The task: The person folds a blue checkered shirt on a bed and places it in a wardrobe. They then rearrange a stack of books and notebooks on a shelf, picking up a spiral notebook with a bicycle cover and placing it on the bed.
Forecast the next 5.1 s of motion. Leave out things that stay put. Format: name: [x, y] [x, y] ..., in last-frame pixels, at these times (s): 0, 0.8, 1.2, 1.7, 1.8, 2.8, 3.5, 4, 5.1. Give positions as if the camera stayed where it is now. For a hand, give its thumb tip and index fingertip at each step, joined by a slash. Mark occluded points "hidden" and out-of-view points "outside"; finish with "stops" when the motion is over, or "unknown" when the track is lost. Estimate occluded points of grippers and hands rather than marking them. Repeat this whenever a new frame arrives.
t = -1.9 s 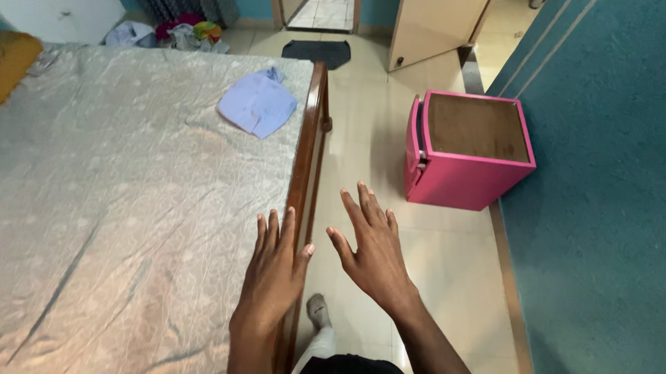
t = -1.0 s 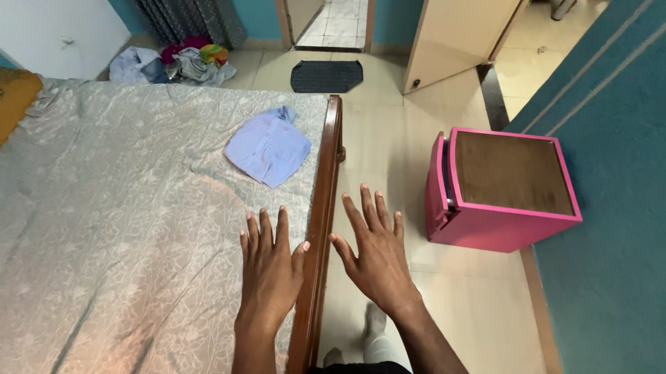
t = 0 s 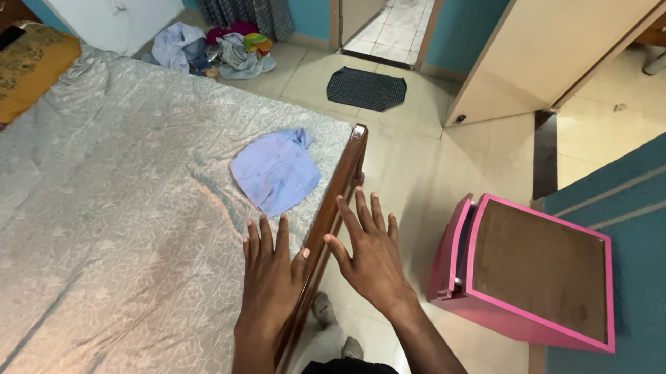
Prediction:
blue checkered shirt: [275, 171] [275, 171] [275, 171] [275, 171] [275, 171] [258, 175] [247, 137] [227, 164] [182, 155]
left hand: [305, 249]/[281, 218] [282, 156]/[262, 141] [271, 144]/[252, 132] [278, 153]/[260, 146] [279, 155]/[261, 148] [283, 172]/[256, 166] [210, 117]/[207, 110] [180, 143]/[169, 156] [131, 123]/[121, 116]
right hand: [327, 239]/[342, 198] [293, 140]/[302, 115] [277, 127]/[283, 106] [274, 145]/[272, 129] [274, 149]/[271, 134] [267, 168]/[267, 168] [239, 97]/[251, 73] [212, 104]/[209, 109] [203, 150]/[159, 108]

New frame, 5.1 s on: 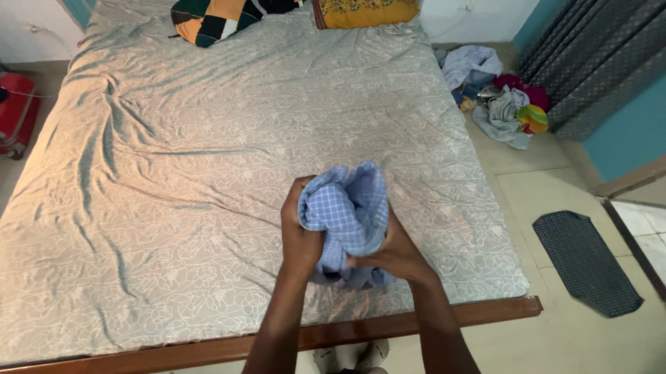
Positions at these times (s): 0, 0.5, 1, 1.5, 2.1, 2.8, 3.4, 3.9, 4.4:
blue checkered shirt: [346, 220] [337, 220] [347, 213] [339, 207] [341, 228] [332, 194] [315, 265] [320, 259] [304, 249]
left hand: [327, 196]/[329, 183] [284, 199]/[296, 207] [294, 223]/[296, 204] [256, 180]/[265, 200] [333, 192]/[331, 170] [295, 186]/[310, 189] [282, 238]/[281, 232] [286, 268]/[259, 256] [241, 246]/[250, 238]
right hand: [349, 261]/[369, 185] [382, 190]/[371, 177] [394, 177]/[383, 179] [407, 159]/[404, 146] [352, 185]/[341, 167] [388, 198]/[377, 199] [342, 235]/[330, 232] [338, 220]/[362, 207] [322, 217]/[335, 188]

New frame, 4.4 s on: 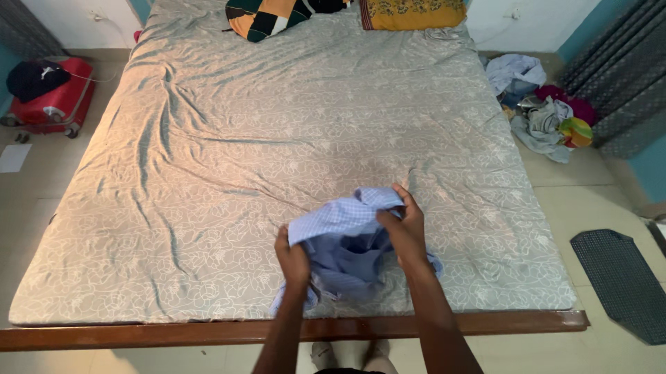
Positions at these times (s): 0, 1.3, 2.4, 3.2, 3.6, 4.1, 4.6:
blue checkered shirt: [347, 245] [342, 239] [301, 123] [316, 263] [316, 263] [320, 253] [315, 227]
left hand: [293, 235]/[302, 228] [279, 221]/[266, 214] [235, 223]/[252, 208] [283, 320]/[275, 310] [290, 258]/[284, 253] [303, 231]/[285, 222] [270, 156]/[263, 156]
right hand: [379, 214]/[391, 187] [392, 198]/[372, 170] [378, 203]/[371, 194] [373, 291]/[363, 274] [344, 250]/[331, 233] [310, 233]/[310, 213] [297, 160]/[309, 141]

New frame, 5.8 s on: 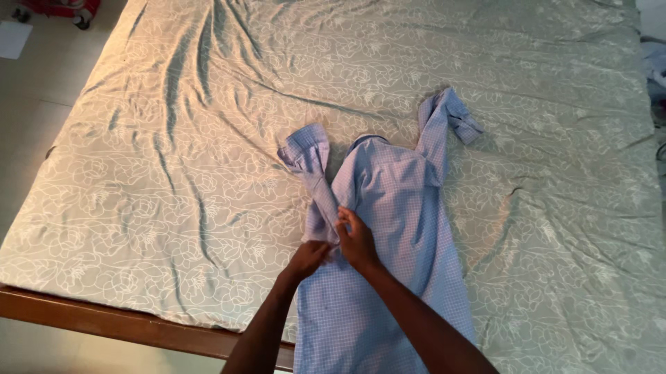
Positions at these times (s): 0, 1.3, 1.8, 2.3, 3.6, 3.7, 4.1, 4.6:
left hand: [325, 243]/[320, 251] [372, 262]/[383, 264] [318, 274]/[323, 259] [317, 238]/[313, 235] [286, 214]/[270, 201] [285, 213]/[268, 202] [289, 217]/[272, 206] [298, 261]/[279, 258]
right hand: [339, 221]/[341, 209] [385, 222]/[419, 206] [359, 322]/[374, 302] [363, 300]/[363, 305] [344, 343]/[345, 354] [349, 336]/[348, 345] [344, 346]/[353, 344] [337, 350]/[344, 333]

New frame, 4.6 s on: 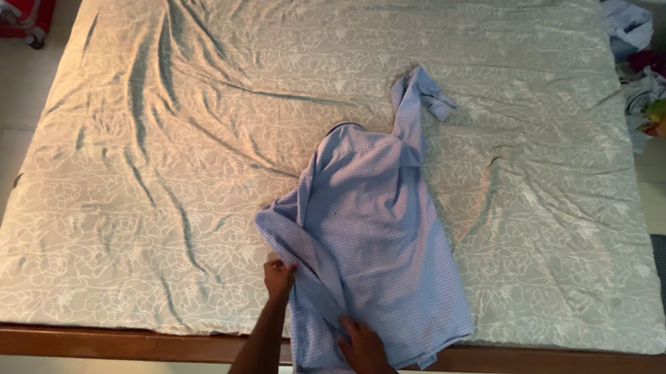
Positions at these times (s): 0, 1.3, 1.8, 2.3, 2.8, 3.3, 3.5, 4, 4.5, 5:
blue checkered shirt: [373, 244] [362, 215] [358, 216] [357, 223] [359, 225] [363, 245] [353, 239] [368, 235] [359, 246] [355, 241]
left hand: [292, 261]/[273, 260] [396, 169]/[382, 151] [402, 193]/[399, 181] [421, 212]/[419, 191] [409, 266]/[416, 270] [373, 241]/[358, 231] [374, 219]/[365, 219] [387, 166]/[381, 158] [307, 290]/[287, 290] [303, 250]/[304, 259]
right hand: [339, 343]/[344, 325] [408, 296]/[406, 286] [419, 292]/[421, 280] [426, 283]/[427, 272] [456, 274]/[443, 274] [434, 276]/[431, 244] [437, 281]/[431, 270] [427, 331]/[422, 315] [335, 342]/[337, 324] [333, 317]/[342, 298]

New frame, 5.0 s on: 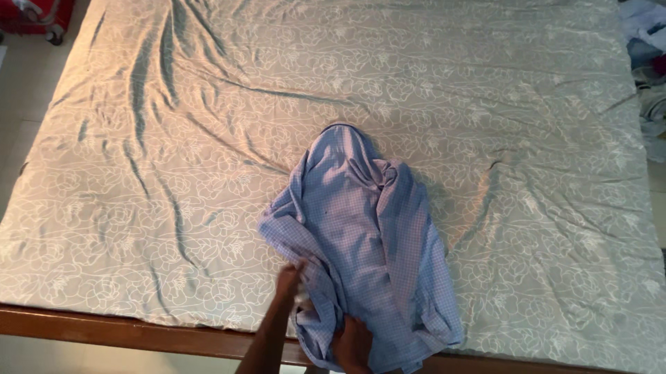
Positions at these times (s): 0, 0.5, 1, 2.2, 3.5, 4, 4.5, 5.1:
blue checkered shirt: [359, 249] [354, 249] [371, 249] [370, 221] [354, 240] [357, 252] [355, 245] [365, 223]
left hand: [306, 257]/[306, 266] [282, 217]/[279, 219] [299, 192]/[296, 193] [426, 194]/[392, 165] [368, 326]/[357, 321] [330, 280]/[334, 283] [343, 242]/[315, 238] [346, 235]/[348, 221]
right hand: [334, 327]/[344, 307] [315, 349]/[330, 312] [346, 346]/[351, 319] [412, 328]/[414, 311] [368, 334]/[378, 326] [409, 274]/[398, 273] [385, 254]/[408, 246] [390, 250]/[388, 235]

